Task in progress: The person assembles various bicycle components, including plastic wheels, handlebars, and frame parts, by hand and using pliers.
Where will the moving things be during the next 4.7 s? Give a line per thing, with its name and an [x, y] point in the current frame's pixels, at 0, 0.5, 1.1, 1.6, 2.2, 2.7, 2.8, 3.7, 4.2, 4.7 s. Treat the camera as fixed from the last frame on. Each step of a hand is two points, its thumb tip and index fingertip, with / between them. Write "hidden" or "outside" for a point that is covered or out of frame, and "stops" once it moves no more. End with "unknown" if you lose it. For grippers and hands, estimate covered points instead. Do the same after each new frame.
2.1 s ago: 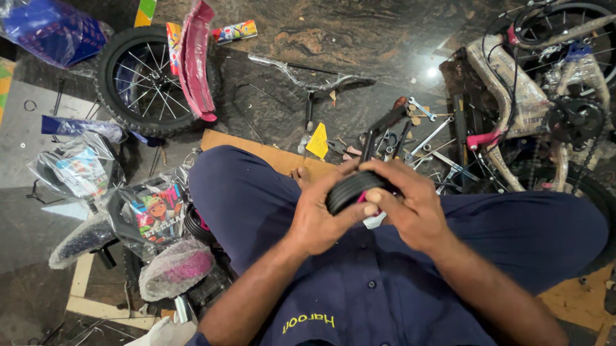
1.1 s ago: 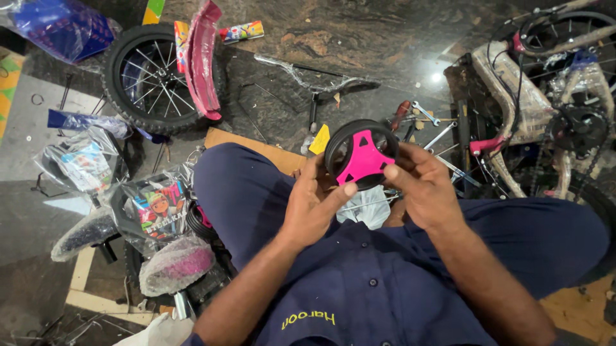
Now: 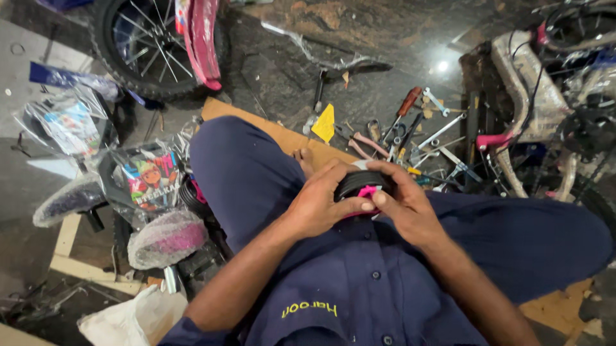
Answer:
black training wheel with pink hub: [363, 192] [356, 209] [356, 196] [359, 190] [34, 222] [169, 248] [186, 238] hidden hidden hidden
plastic-wrapped black handlebar: [323, 60] [323, 60] [323, 60] [323, 60] [323, 60] [323, 60] [323, 60] [323, 60] [315, 55] [418, 63]
left hand: [371, 208]/[361, 172] [379, 231]/[357, 196] [344, 207]/[341, 179] [343, 194]/[342, 174] [90, 217]/[96, 201] [174, 227]/[164, 223] [189, 226]/[175, 219] [307, 88]/[301, 77] [314, 82]/[313, 74] [396, 90]/[409, 74]
right hand: [378, 191]/[376, 167] [366, 217]/[364, 190] [376, 204]/[376, 173] [362, 212]/[379, 157] [394, 151]/[401, 143] [374, 174]/[377, 162] [374, 175]/[377, 163] [363, 179]/[364, 169] [351, 166]/[353, 153] [384, 106]/[391, 87]

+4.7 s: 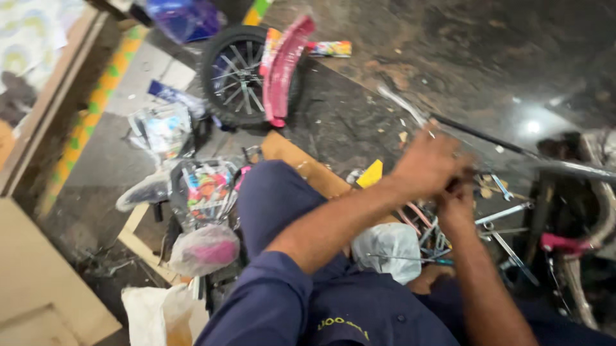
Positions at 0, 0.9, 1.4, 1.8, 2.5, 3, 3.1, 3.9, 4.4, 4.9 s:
plastic-wrapped black handlebar: [476, 149] [434, 175] [409, 162] [402, 178] [402, 194] [390, 168] [409, 153] stops
pink fenders in plastic wrap: [282, 69] [282, 77] [278, 68] [333, 127] stops
rainbow cartoon pad cover: [330, 49] [330, 49] [330, 49] [330, 49] [337, 52] [362, 100] [369, 115] [378, 172] [375, 170] [388, 182]
orange and pink cartoon pad roll: [269, 52] [269, 52] [269, 52] [269, 52] [338, 49] [350, 92] [357, 105] [365, 152] [354, 159] [363, 188]
white foam tube: hidden hidden hidden hidden hidden hidden hidden [396, 167] [395, 164] [401, 190]
left hand: [449, 169]/[466, 155] [282, 132]/[267, 127] [274, 113]/[265, 105] [314, 145]/[299, 140] [323, 67]/[319, 45] [362, 117]/[360, 97] [366, 133]/[369, 110] [370, 188]/[376, 158] [365, 180]/[369, 164] [361, 212]/[357, 190]
right hand: [435, 179]/[446, 161] [414, 188]/[415, 199] [400, 177]/[403, 184] [397, 195]/[409, 202] [396, 223]/[396, 204] [382, 185]/[394, 179] [383, 167]/[388, 161] [389, 180]/[385, 181] [375, 184]/[387, 179] [387, 196]/[399, 193]

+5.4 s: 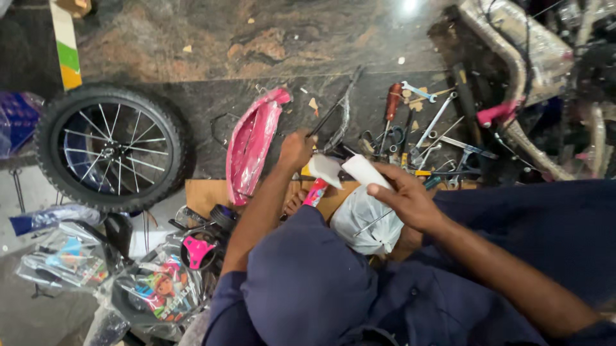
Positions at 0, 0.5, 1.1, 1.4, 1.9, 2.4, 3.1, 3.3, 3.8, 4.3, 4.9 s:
plastic-wrapped black handlebar: [335, 120] [343, 95] [290, 265] [292, 294] [272, 291] [259, 308] [253, 336] [246, 332] [257, 344] [269, 314] [334, 317]
white foam tube: [367, 174] [445, 178] [369, 239] [341, 291] [293, 306] [301, 302] [297, 311] [298, 301] [299, 318] [321, 316] [310, 265]
left hand: [316, 139]/[312, 131] [325, 99]/[325, 82] [335, 248]/[319, 237] [330, 271]/[325, 249] [315, 275]/[324, 264] [308, 295]/[264, 244] [285, 299]/[263, 264] [282, 271]/[266, 251] [284, 314]/[286, 303] [299, 313]/[303, 288] [318, 269]/[291, 237]
right hand: [371, 189]/[368, 165] [459, 180]/[437, 157] [398, 236]/[381, 198] [364, 270]/[368, 244] [339, 279]/[330, 271] [335, 278]/[332, 261] [327, 305]/[324, 281] [328, 296]/[318, 286] [328, 305]/[318, 303] [354, 256]/[349, 231] [391, 287]/[379, 276]

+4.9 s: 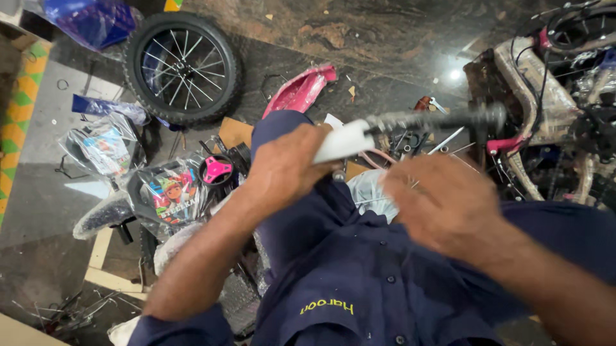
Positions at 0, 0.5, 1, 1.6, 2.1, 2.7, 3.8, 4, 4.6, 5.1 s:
plastic-wrapped black handlebar: [366, 133] [381, 126] [400, 183] [404, 192] stops
rainbow cartoon pad cover: [333, 122] [349, 129] [469, 61] [412, 148] [394, 188] [406, 193] [388, 170] [384, 167] [385, 186] [387, 182]
white foam tube: [342, 142] [350, 148] [402, 189] [378, 195] [378, 195] [378, 195] [396, 188] [401, 188] [385, 194] hidden
left hand: [338, 168]/[329, 132] [346, 176]/[337, 135] [390, 209]/[389, 170] [405, 145]/[407, 115] [396, 159]/[392, 156] [387, 167]/[396, 150] [358, 199]/[356, 163] [375, 182]/[372, 147] [386, 169]/[396, 159] [377, 172]/[382, 161]
right hand: [393, 194]/[388, 175] [361, 163]/[362, 152] [532, 89]/[531, 64] [428, 211]/[442, 181] [416, 205]/[406, 190] [410, 231]/[401, 217] [409, 178]/[399, 162] [404, 174]/[398, 167] [398, 218]/[393, 209] [396, 195]/[400, 189]

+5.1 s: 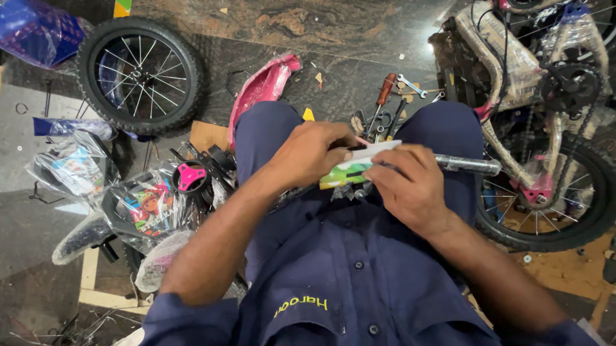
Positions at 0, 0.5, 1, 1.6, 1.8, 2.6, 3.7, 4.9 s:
plastic-wrapped black handlebar: [366, 181] [366, 181] [366, 181] [366, 181] [366, 181] [365, 173] [363, 176] [374, 138]
rainbow cartoon pad cover: [356, 165] [353, 164] [353, 164] [341, 176] [354, 163] [361, 166] [363, 171] [392, 129]
left hand: [347, 155]/[351, 143] [342, 160]/[341, 151] [341, 168]/[337, 163] [348, 157]/[349, 154] [344, 143]/[342, 144] [339, 199]/[345, 172] [339, 191]/[341, 163] [246, 179]/[220, 155]
right hand: [369, 177]/[371, 170] [361, 182]/[360, 161] [361, 174]/[365, 164] [354, 184]/[357, 166] [355, 181]/[359, 163] [355, 176]/[368, 155] [380, 178]/[376, 155] [455, 128]/[450, 101]

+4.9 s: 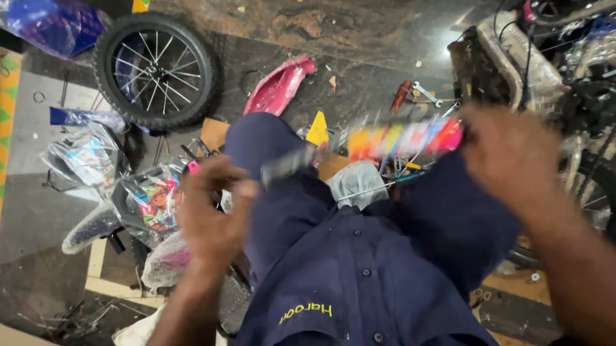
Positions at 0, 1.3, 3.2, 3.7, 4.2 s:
plastic-wrapped black handlebar: [385, 146] [381, 91] stops
rainbow cartoon pad cover: [404, 138] [367, 93] stops
plastic-wrapped black handlebar: hidden hidden [193, 180] [179, 196] [163, 225]
left hand: [252, 184]/[227, 159] [245, 165]/[228, 158] [195, 163]/[180, 160] [182, 187]/[168, 191] [150, 218]/[137, 217]
right hand: [469, 139]/[465, 112] [423, 138]/[439, 118] unknown

